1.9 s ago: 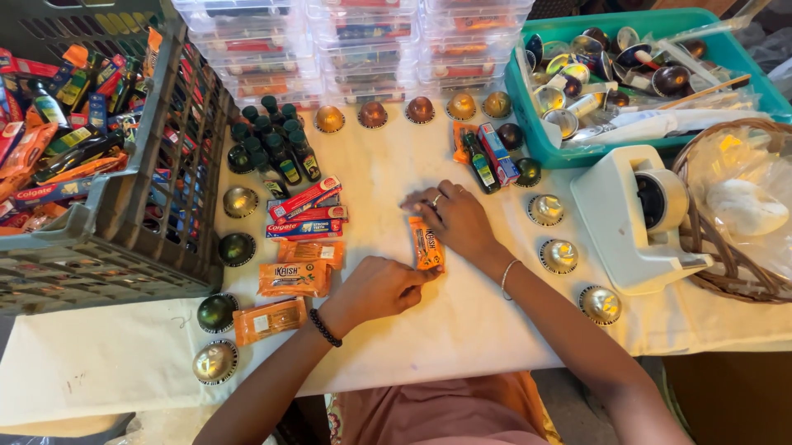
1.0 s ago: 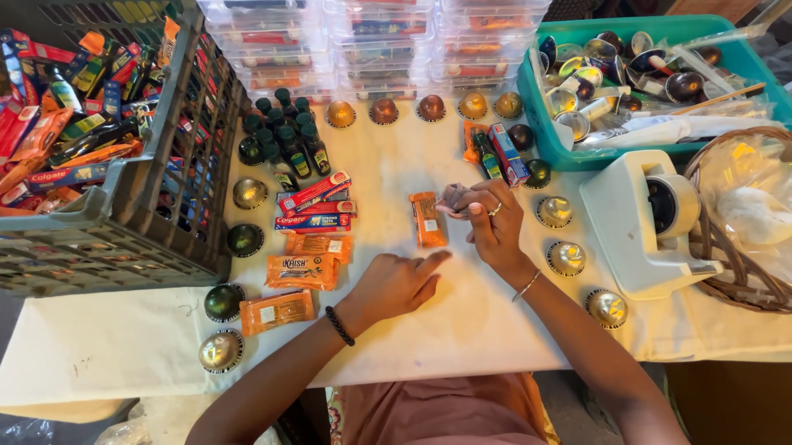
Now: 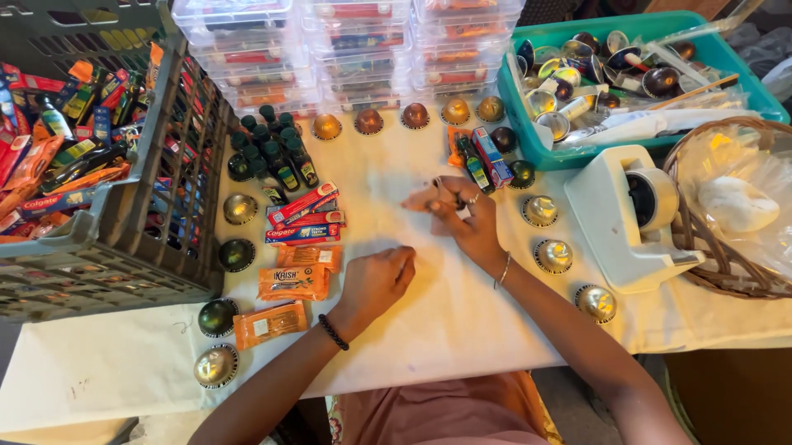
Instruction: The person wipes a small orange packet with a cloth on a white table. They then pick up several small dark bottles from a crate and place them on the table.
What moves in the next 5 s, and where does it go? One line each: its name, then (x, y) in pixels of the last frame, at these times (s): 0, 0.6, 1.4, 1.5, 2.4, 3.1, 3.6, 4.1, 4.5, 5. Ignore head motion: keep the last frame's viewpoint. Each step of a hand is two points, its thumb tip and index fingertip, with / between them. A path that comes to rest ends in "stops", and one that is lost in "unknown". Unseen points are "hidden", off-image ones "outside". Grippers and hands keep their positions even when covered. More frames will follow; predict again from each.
small orange packet: (424, 199) (409, 240) (416, 215) (407, 211) (394, 238) (429, 227) (435, 233) (428, 241) (415, 231) (413, 229)
small pinkish-brown cloth: (441, 211) (403, 223) (439, 222) (433, 229) (415, 236) (428, 205) (432, 219) (433, 230) (401, 239) (399, 231)
left hand: (411, 261)/(410, 255) (422, 270)/(416, 269) (422, 276)/(428, 248) (424, 276)/(425, 252) (417, 275)/(412, 260) (423, 273)/(424, 238) (423, 271)/(427, 236) (418, 254)/(415, 239) (404, 251)/(385, 213) (405, 244)/(392, 218)
right hand: (435, 203)/(442, 186) (415, 225)/(409, 212) (436, 205)/(442, 201) (438, 224)/(441, 213) (404, 229)/(403, 222) (440, 195)/(439, 188) (439, 209)/(428, 202) (433, 210)/(423, 201) (402, 256)/(397, 237) (406, 244)/(403, 231)

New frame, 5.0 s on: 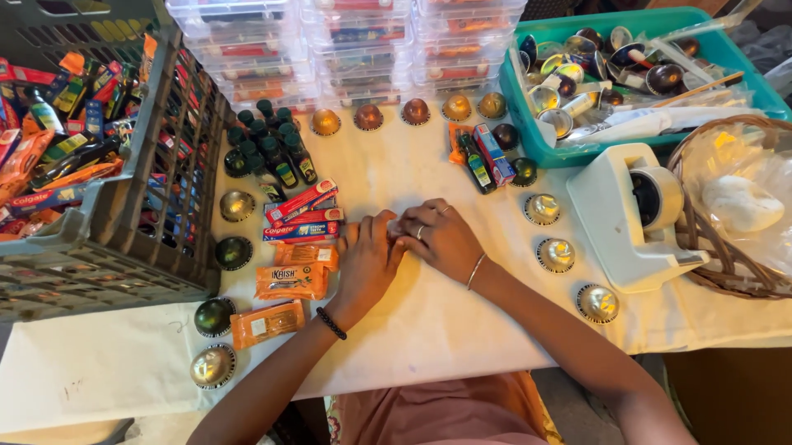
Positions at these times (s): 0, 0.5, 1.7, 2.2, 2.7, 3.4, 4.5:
small orange packet: (412, 226) (411, 224) (420, 223) (402, 215) (401, 214) (407, 220) (416, 219)
small pinkish-brown cloth: (397, 229) (400, 236) (449, 235) (445, 237) (407, 220) (400, 235) (409, 228)
left hand: (403, 242)/(390, 216) (407, 252)/(393, 231) (411, 244)/(404, 235) (406, 247)/(388, 226) (408, 253)/(398, 250) (416, 262)/(407, 261) (419, 271)/(419, 258)
right hand: (404, 242)/(401, 229) (413, 247)/(403, 242) (442, 188)/(441, 178) (434, 201)/(429, 190) (417, 225)/(400, 220) (411, 239)/(396, 233) (424, 233)/(408, 225)

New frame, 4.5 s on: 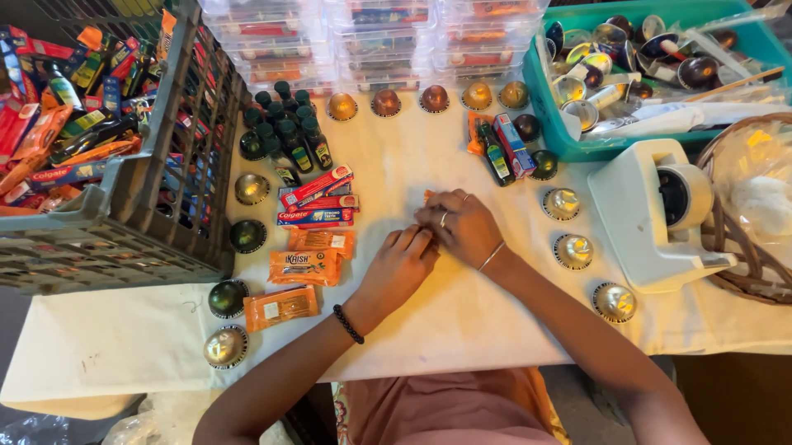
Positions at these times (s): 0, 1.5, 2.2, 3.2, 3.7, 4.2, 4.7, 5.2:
small pinkish-brown cloth: (422, 219) (421, 204) (428, 197) (414, 219) (416, 213) (422, 218) (423, 219) (443, 221)
right hand: (437, 224)/(420, 215) (424, 211)/(415, 208) (438, 214)/(423, 195) (424, 228)/(421, 220) (423, 221)/(422, 210) (429, 218)/(428, 217) (431, 224)/(432, 221) (439, 220)/(446, 219)

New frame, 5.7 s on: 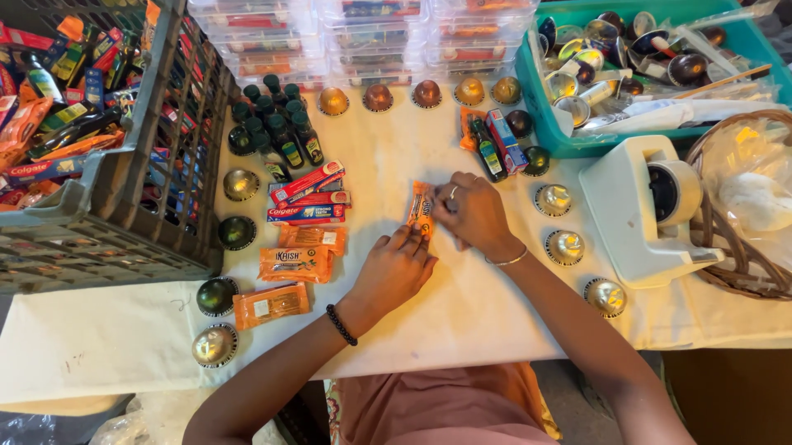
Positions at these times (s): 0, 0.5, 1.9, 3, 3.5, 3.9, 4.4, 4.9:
small orange packet: (421, 210) (422, 211) (423, 198) (412, 243) (406, 222) (396, 211) (385, 198) (402, 211)
small pinkish-brown cloth: (457, 235) (462, 236) (408, 227) (422, 218) (447, 222) (398, 243) (417, 234) (438, 200)
left hand: (433, 264)/(421, 240) (431, 264)/(421, 241) (396, 232)/(400, 203) (422, 255)/(430, 226) (408, 225)/(418, 205) (366, 204)/(406, 196) (357, 200)/(381, 189) (396, 210)/(410, 196)
right hand: (438, 208)/(443, 204) (441, 201)/(438, 194) (429, 241)/(414, 225) (421, 220)/(422, 213) (465, 183)/(440, 199) (388, 269)/(383, 208) (419, 234)/(418, 210) (447, 202)/(438, 181)

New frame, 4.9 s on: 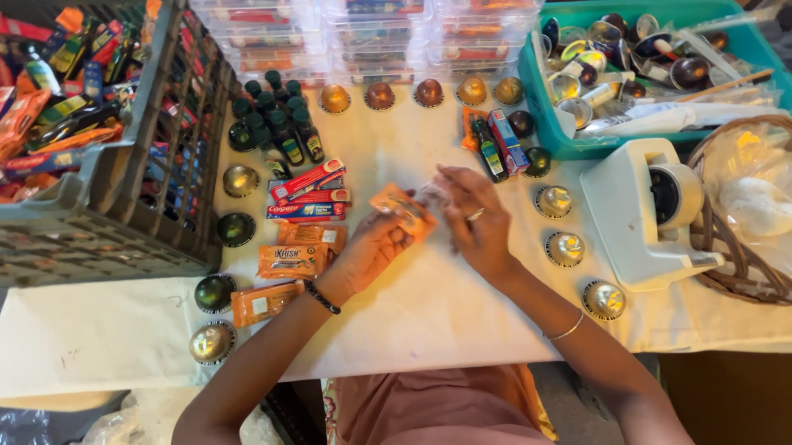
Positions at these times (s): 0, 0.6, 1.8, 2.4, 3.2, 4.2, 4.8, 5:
small orange packet: (402, 211) (392, 217) (404, 215) (427, 232) hidden (397, 218) stops
small pinkish-brown cloth: (439, 201) (400, 237) (433, 223) (463, 198) (405, 259) (427, 227) (444, 211) (445, 209)
left hand: (396, 210)/(411, 197) (391, 200)/(417, 204) (390, 205)/(411, 204) (402, 216)/(430, 210) (402, 219)/(415, 218) (411, 225)/(414, 210) (402, 220)/(408, 206) (405, 223)/(403, 205)
right hand: (448, 204)/(439, 182) (420, 238)/(399, 226) (414, 231)/(414, 191) (452, 183)/(440, 199) (398, 265)/(371, 225) (419, 234)/(409, 207) (430, 227)/(426, 215) (424, 222)/(436, 214)

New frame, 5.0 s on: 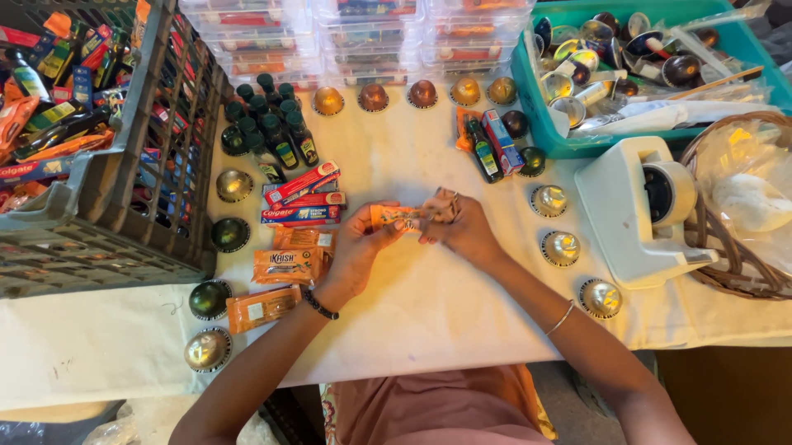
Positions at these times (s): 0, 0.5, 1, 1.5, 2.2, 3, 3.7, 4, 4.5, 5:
small orange packet: (395, 219) (444, 161) (437, 168) (442, 165) (442, 165) (409, 153) (427, 136) (429, 130) (433, 138) (433, 138)
small pinkish-brown cloth: (439, 210) (468, 202) (455, 214) hidden hidden (407, 291) (407, 300) (403, 297) (405, 292) (404, 290)
small blue toothpaste box: (500, 138) (500, 138) (500, 138) (493, 131) (457, 140) (428, 138) (448, 136) (450, 130) (456, 133) (456, 133)
left hand: (399, 224)/(397, 207) (387, 215)/(380, 190) (387, 212)/(388, 192) (421, 249)/(427, 223) (423, 228)/(425, 205) (424, 183)/(433, 158) (433, 165)/(447, 145) (435, 161)/(447, 138) (325, 174)/(329, 153) (295, 135)/(306, 112)
right hand: (418, 223)/(430, 214) (455, 188)/(454, 176) (445, 195)/(441, 189) (497, 164)/(505, 134) (456, 182)/(459, 167) (405, 286)/(388, 267) (406, 297)/(393, 282) (403, 294)/(390, 282) (406, 288)/(393, 275) (404, 289)/(393, 275)

